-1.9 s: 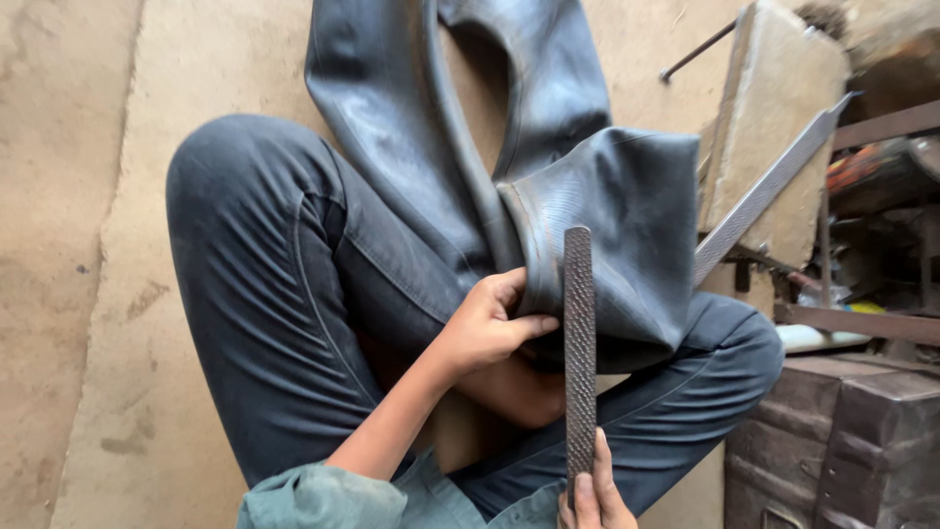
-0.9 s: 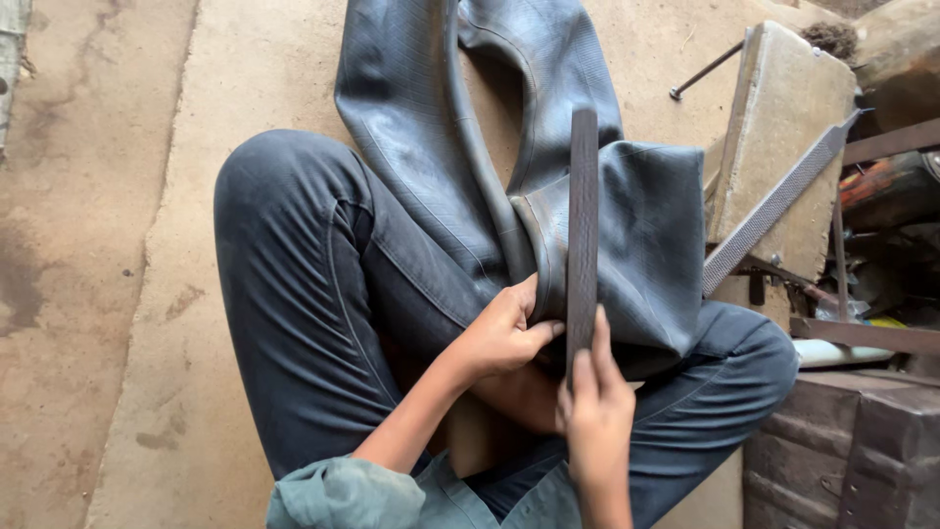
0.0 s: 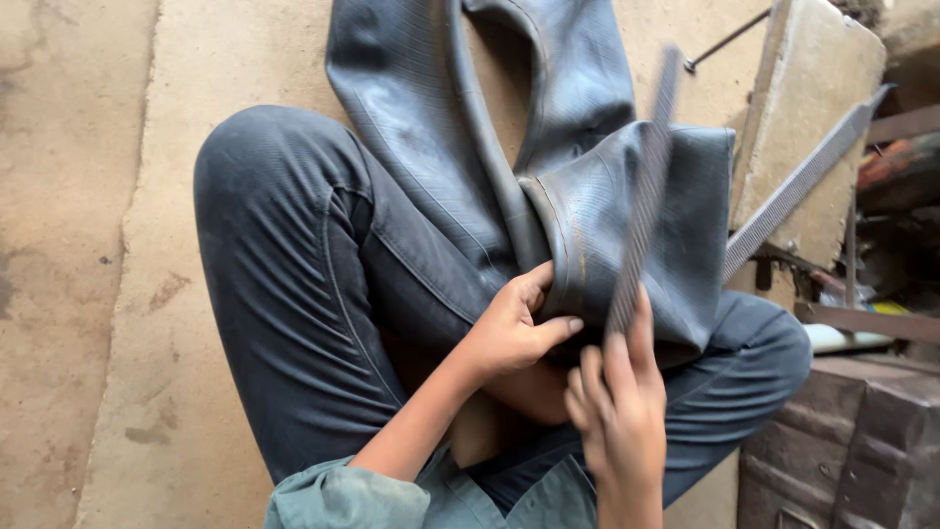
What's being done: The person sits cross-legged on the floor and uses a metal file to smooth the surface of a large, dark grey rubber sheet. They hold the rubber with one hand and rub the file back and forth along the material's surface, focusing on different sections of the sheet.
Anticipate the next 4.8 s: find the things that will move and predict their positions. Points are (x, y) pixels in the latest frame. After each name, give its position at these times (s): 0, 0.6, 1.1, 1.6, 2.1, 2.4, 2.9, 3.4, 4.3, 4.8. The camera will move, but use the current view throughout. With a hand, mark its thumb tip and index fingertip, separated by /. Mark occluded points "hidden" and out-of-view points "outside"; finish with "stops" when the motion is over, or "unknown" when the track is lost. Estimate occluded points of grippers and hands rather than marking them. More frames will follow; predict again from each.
dark metal file: (640, 217) (604, 231) (592, 339) (607, 348) (616, 251) (607, 366) (615, 295) (617, 213) (624, 287) (623, 215)
left hand: (582, 322)/(600, 267) (578, 315)/(592, 271) (573, 320)/(589, 263) (576, 330)/(589, 284) (575, 319)/(591, 280) (575, 329)/(591, 290) (571, 322)/(587, 285) (578, 322)/(597, 291) (577, 309)/(589, 276) (575, 309)/(589, 278)
right hand: (609, 348)/(630, 290) (595, 362)/(620, 311) (589, 448)/(613, 409) (596, 453)/(629, 401) (583, 400)/(614, 352) (602, 473)/(627, 429) (593, 425)/(620, 368) (605, 332)/(622, 279) (597, 416)/(616, 359) (591, 342)/(620, 298)

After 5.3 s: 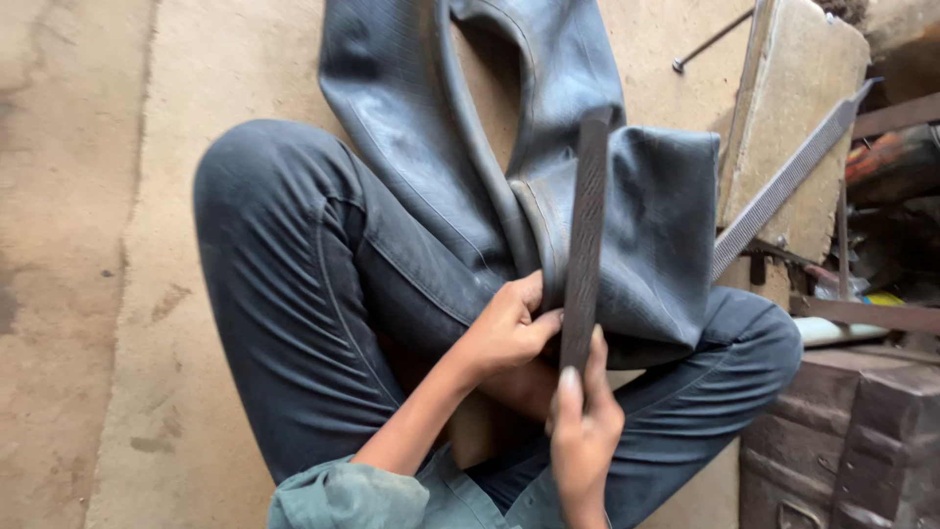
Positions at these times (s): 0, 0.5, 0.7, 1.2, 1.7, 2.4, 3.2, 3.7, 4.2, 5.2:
dark metal file: (585, 257) (589, 342) (601, 262) (589, 328) (580, 322) (587, 350) (580, 340) (585, 348) (612, 248) (610, 361)
right hand: (567, 384)/(593, 338) (573, 454)/(598, 402) (580, 381)/(604, 333) (571, 444)/(598, 397) (570, 419)/(590, 369) (578, 455)/(602, 404) (578, 441)/(600, 398) (589, 457)/(609, 404) (592, 368)/(613, 318) (620, 467)/(631, 406)

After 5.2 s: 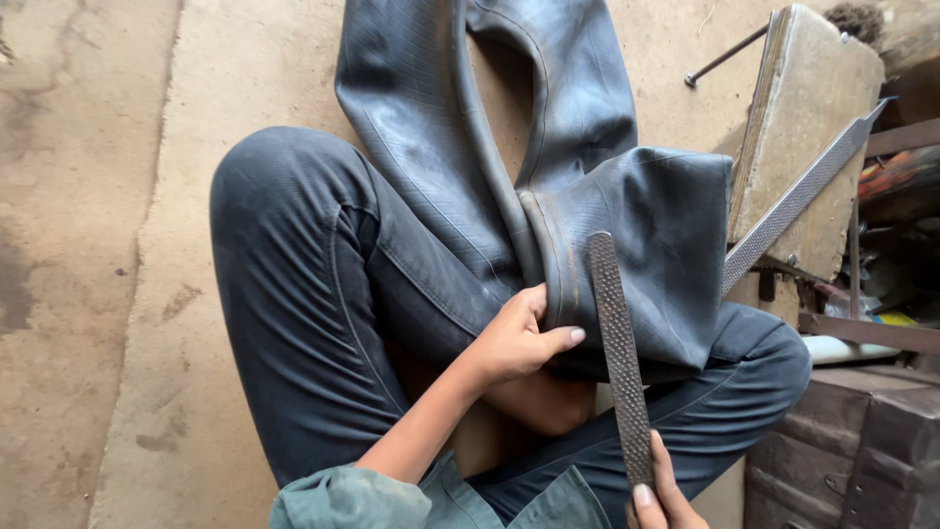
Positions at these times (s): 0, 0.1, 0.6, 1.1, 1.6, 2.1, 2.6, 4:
dark metal file: (621, 370) (617, 350) (624, 311) (593, 235) (610, 336) (624, 359) (616, 297) (622, 324)
dark grey rubber inner tube: (554, 203) (556, 197) (564, 201) (558, 198) (561, 195) (573, 189) (576, 192) (565, 195)
left hand: (581, 332)/(595, 301) (582, 332)/(597, 300) (587, 327)/(596, 299) (585, 320)/(595, 294) (583, 324)/(596, 296) (587, 321)/(598, 292) (592, 322)/(601, 285) (597, 339)/(589, 322)
right hand: (631, 478)/(643, 416) (633, 467)/(650, 412) (630, 428)/(641, 370) (615, 359)/(621, 301) (641, 441)/(645, 384) (658, 462)/(659, 406) (640, 409)/(646, 362) (598, 449)/(630, 405)

